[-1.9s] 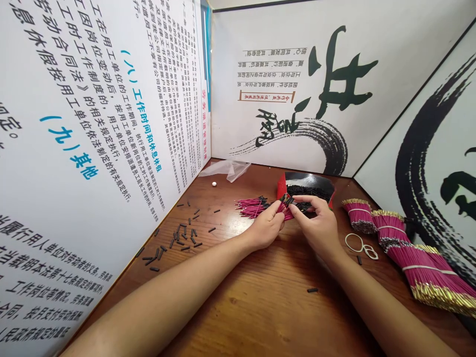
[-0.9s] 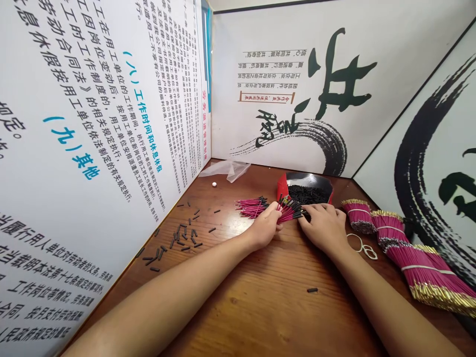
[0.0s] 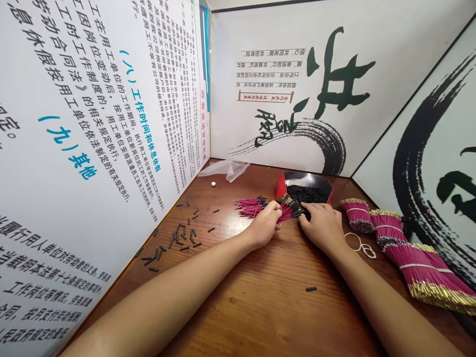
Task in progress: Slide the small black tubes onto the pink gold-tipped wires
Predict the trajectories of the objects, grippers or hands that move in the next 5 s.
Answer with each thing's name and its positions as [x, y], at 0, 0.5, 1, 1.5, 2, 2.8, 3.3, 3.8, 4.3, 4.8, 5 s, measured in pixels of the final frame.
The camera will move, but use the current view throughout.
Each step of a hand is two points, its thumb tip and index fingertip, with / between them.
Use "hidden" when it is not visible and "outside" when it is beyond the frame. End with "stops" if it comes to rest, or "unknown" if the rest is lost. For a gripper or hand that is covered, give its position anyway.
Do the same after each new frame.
right hand: [302, 213]/[300, 205] [312, 201]/[308, 198] [301, 210]/[305, 203] [300, 214]/[300, 209] [308, 199]/[303, 196] [302, 197]/[299, 195] [300, 198]/[296, 196] [301, 197]/[297, 195] [292, 204]/[294, 197] [289, 206]/[291, 200] [289, 206]/[290, 202]

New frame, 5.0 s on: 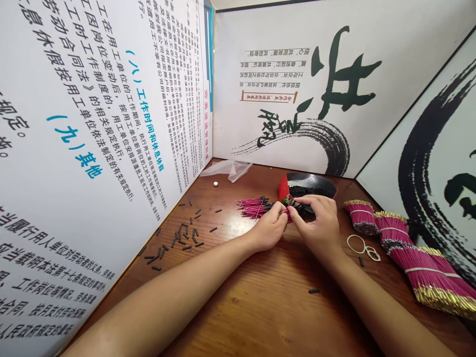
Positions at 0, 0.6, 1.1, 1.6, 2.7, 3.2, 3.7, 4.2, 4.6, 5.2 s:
left hand: [288, 213]/[285, 218] [287, 212]/[284, 217] [283, 221]/[281, 212] [285, 213]/[283, 212] [290, 210]/[286, 215] stops
right hand: [292, 207]/[294, 203] [294, 206]/[297, 200] [315, 204]/[311, 201] [305, 208]/[299, 206] [292, 211]/[296, 205] [296, 209]/[299, 203] [297, 208]/[300, 203] [299, 208]/[300, 203] [300, 208]/[301, 202] [305, 208]/[301, 200]

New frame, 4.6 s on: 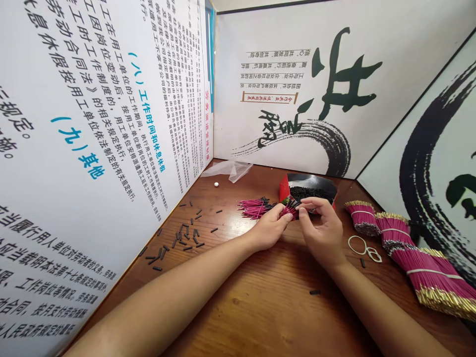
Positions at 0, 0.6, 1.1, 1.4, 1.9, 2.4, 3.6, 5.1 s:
small bunch of pink wires with black tubes: [289, 209] [290, 209] [289, 208] [289, 208] [289, 208] [281, 204] [261, 198] hidden
loose pile of pink wires with black tubes: [254, 208] [254, 208] [254, 208] [254, 208] [254, 208] [254, 208] [254, 208] [266, 208]
left hand: [293, 214]/[293, 217] [292, 213]/[292, 217] [292, 212]/[289, 217] [292, 212]/[288, 217] [292, 212]/[288, 217] [284, 206]/[278, 211] [264, 205]/[260, 207] [266, 218]/[257, 205]
right hand: [301, 209]/[302, 203] [306, 209]/[302, 201] [300, 206]/[300, 201] [299, 207]/[297, 203] [303, 207]/[298, 200] [316, 204]/[312, 203] [316, 205]/[310, 204] [313, 205]/[308, 205]

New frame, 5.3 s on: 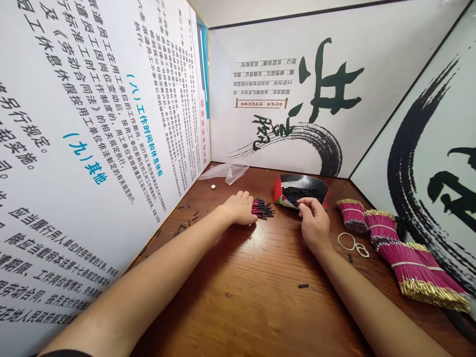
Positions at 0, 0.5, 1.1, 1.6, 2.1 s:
loose pile of pink wires with black tubes: [257, 208] [259, 210] [261, 213] [265, 214] [259, 200]
left hand: [257, 218]/[251, 206] [255, 218]/[253, 207] [259, 220]/[255, 215] [259, 217]/[258, 216] [256, 210]/[256, 206]

